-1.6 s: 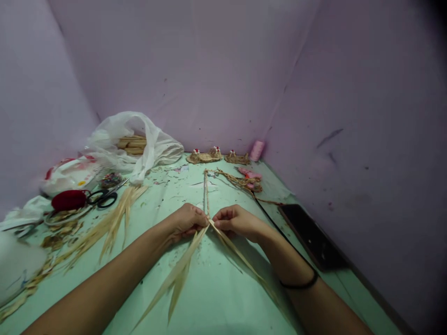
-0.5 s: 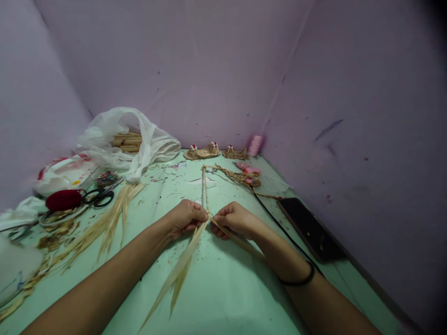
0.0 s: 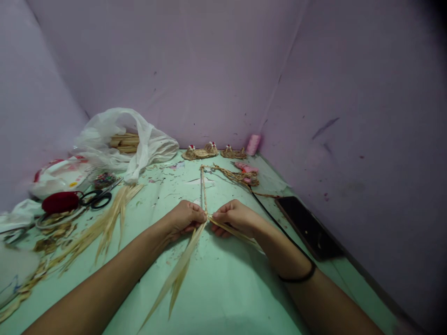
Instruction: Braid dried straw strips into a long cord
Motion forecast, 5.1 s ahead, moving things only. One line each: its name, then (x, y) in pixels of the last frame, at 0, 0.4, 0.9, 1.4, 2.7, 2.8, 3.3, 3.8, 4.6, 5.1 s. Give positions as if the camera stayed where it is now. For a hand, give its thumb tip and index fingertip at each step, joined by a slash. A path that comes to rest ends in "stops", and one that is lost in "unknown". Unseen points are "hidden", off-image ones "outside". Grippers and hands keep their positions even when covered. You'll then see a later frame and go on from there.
single dried straw strip: (239, 235) (234, 226) (229, 239) (231, 245) hidden hidden hidden hidden hidden hidden
left hand: (206, 220)/(203, 222) (207, 220)/(205, 222) (206, 220)/(202, 222) (205, 221)/(203, 223) (199, 227)/(196, 233) (205, 233)/(203, 238) (206, 213)/(206, 221) (204, 224)/(202, 229) (212, 219)/(205, 226) (205, 225)/(206, 227)
right hand: (213, 217)/(213, 227) (216, 214)/(217, 219) (214, 215)/(217, 226) (210, 219)/(212, 228) (208, 224)/(211, 225) (209, 224)/(211, 224) (208, 222)/(212, 224) (209, 225)/(211, 226) (204, 218)/(215, 217) (204, 218)/(215, 217)

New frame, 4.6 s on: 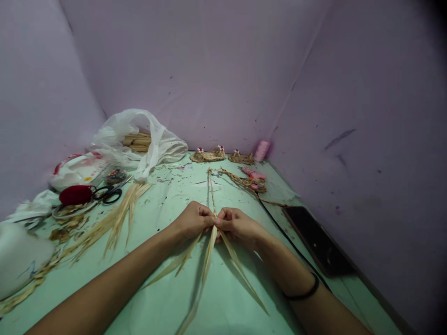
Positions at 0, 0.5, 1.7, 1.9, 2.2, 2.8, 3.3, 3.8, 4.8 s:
left hand: (219, 223)/(211, 230) (211, 228)/(212, 230) (213, 217)/(212, 225) (216, 231)/(214, 235) (212, 233)/(208, 237) (216, 231)/(212, 234) (208, 236)/(206, 243) (225, 261)/(220, 266) (214, 238)/(211, 242)
right hand: (211, 221)/(221, 221) (211, 222)/(221, 221) (214, 225)/(218, 227) (213, 231)/(215, 229) (217, 229)/(219, 232) (218, 229)/(219, 235) (216, 233)/(217, 236) (214, 234)/(216, 234) (227, 235)/(220, 237)

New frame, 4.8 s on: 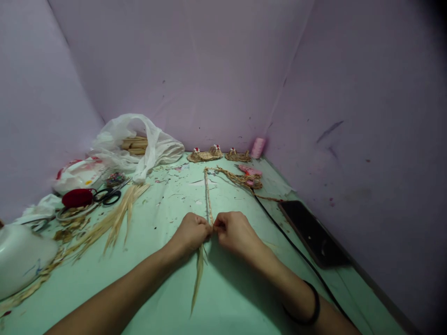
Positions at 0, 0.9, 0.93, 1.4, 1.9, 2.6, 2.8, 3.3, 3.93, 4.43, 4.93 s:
left hand: (208, 233)/(205, 237) (215, 226)/(210, 231) (215, 226)/(210, 231) (212, 228)/(207, 236) (213, 247)/(213, 248) (206, 237)/(204, 239) (205, 237)/(204, 239) (207, 238)/(207, 241) (204, 239)/(201, 245) (208, 236)/(203, 244) (206, 240)/(203, 244)
right hand: (221, 230)/(214, 232) (212, 224)/(213, 229) (215, 221)/(215, 225) (213, 228)/(216, 231) (208, 233)/(208, 231) (208, 236)/(210, 236) (218, 236)/(212, 238) (211, 256)/(211, 260) (212, 236)/(214, 235) (209, 236)/(211, 233) (213, 239)/(213, 239)

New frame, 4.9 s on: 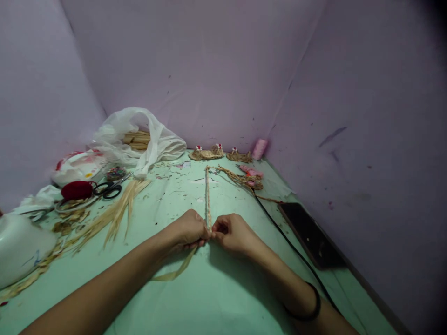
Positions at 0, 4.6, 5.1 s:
black smartphone: (311, 234) (293, 205) (278, 215)
right hand: (214, 237)/(214, 237) (301, 198)/(277, 195) (283, 204)/(268, 205)

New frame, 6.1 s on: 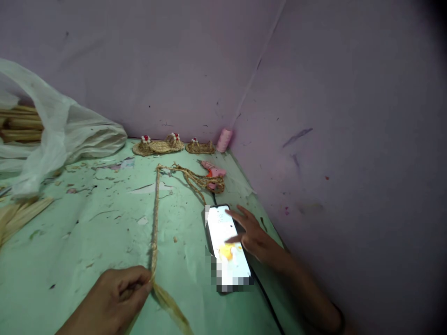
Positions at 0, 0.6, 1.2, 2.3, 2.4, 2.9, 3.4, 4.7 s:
black smartphone: (228, 246) (228, 246) (228, 246) (228, 246) (228, 246) (228, 246) (228, 247) (244, 210)
right hand: (239, 237)/(229, 237) (265, 264)/(242, 252) (257, 270)/(237, 258) (246, 295)/(231, 269) (249, 287)/(234, 262) (250, 275)/(247, 260) (225, 289)/(250, 253) (258, 238)/(274, 213)

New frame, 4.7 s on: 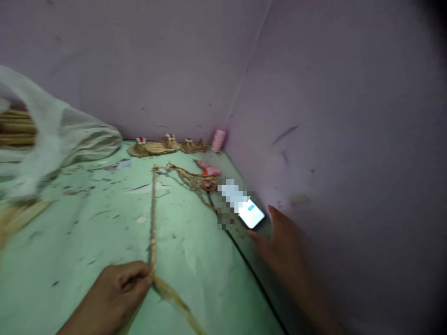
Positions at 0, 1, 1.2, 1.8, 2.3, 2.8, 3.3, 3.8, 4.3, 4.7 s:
braided straw cord with loose ends: (154, 237) (140, 259) (140, 257) (144, 252) (147, 256) (142, 261) (141, 253) (141, 256) (146, 262) (141, 265)
black smartphone: (242, 205) (247, 225) stops
left hand: (158, 274)/(155, 291) (136, 307)/(130, 325) (141, 330)/(147, 313) (140, 300)/(129, 310) (143, 307)/(141, 319) (135, 315)/(124, 326) (146, 334)/(152, 321) (145, 300)/(124, 325) (139, 314)/(135, 332) (139, 312)/(138, 317)
right hand: (256, 230)/(270, 206) (140, 293)/(148, 288) (136, 295)/(146, 289) (157, 287)/(150, 291) (153, 326)/outside (142, 297)/(151, 303) (131, 299)/(148, 297) (138, 301)/(147, 298) (145, 333)/outside (150, 284)/(152, 293)

